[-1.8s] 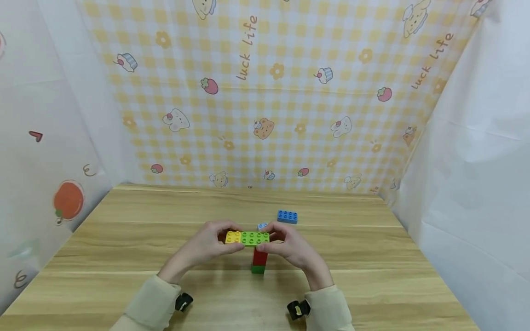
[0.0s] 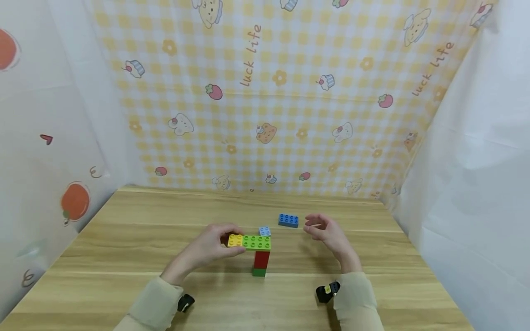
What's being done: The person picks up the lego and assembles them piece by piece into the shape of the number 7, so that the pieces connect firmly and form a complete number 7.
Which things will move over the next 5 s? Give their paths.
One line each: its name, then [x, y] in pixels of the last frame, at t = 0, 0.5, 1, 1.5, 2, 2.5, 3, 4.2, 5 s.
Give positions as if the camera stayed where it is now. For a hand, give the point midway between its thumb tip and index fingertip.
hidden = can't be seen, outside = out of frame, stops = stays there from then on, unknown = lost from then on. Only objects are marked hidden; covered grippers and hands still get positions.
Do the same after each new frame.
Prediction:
blue 2x4 lego brick: [288, 221] [288, 221] [288, 221] [288, 221] [288, 221] [286, 222] [283, 214] [272, 214] [257, 222]
right hand: [303, 225] [302, 221] [298, 222] [293, 221] [290, 222] [289, 225] [285, 219] [274, 220] [260, 228]

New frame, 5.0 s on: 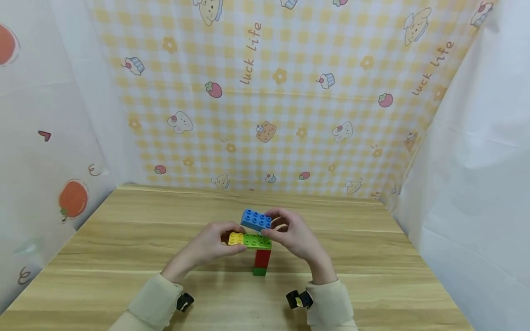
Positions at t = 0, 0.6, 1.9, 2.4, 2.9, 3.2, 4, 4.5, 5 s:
blue 2x4 lego brick: [256, 220] [247, 229] [245, 233] stops
left hand: [243, 244] [243, 244] [242, 244] [244, 244] [245, 242] [244, 243] [243, 238] [241, 229] [240, 228]
right hand: [259, 227] [249, 235] [246, 240] [244, 240] [242, 241] [241, 240] [239, 234] stops

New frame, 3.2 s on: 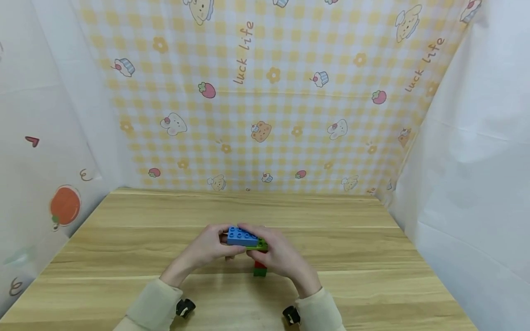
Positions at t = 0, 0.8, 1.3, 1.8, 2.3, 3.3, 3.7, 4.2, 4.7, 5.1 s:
left hand: [241, 244] [240, 239] [238, 230] [237, 229] [239, 232] [239, 232] [237, 229] [235, 230] [238, 233] [234, 229]

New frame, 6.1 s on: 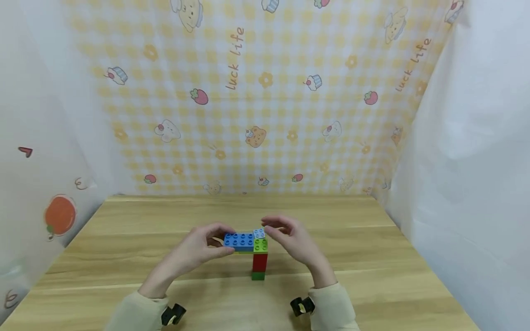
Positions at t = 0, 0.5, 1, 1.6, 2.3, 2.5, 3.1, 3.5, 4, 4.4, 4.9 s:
light blue 2x2 lego brick: [259, 234] [259, 234] [259, 234] [257, 234] [263, 225] [265, 221] [268, 219] [263, 233] [259, 237] stops
right hand: [259, 227] [265, 220] [259, 234] [257, 237] [262, 229] [265, 226] [268, 225] [262, 238] [259, 242] stops

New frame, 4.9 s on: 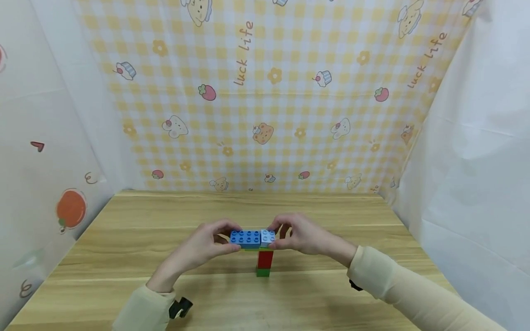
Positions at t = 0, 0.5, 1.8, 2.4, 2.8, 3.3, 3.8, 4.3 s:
lego assembly with red and green stem and lime and yellow plates: [263, 257] [263, 256] [264, 255] [272, 232] [271, 218] [267, 222] [270, 229] [266, 230]
blue 2x4 lego brick: [245, 238] [244, 238] [246, 235] [253, 208] [257, 194] [253, 201] [255, 211] [254, 213]
light blue 2x2 lego brick: [267, 237] [266, 238] [268, 236] [273, 207] [274, 195] [268, 202] [270, 212] [268, 213]
left hand: [237, 242] [237, 242] [231, 239] [238, 209] [242, 197] [239, 205] [242, 215] [238, 217]
right hand: [266, 243] [264, 245] [260, 253] [272, 236] [269, 221] [265, 224] [269, 229] [270, 229]

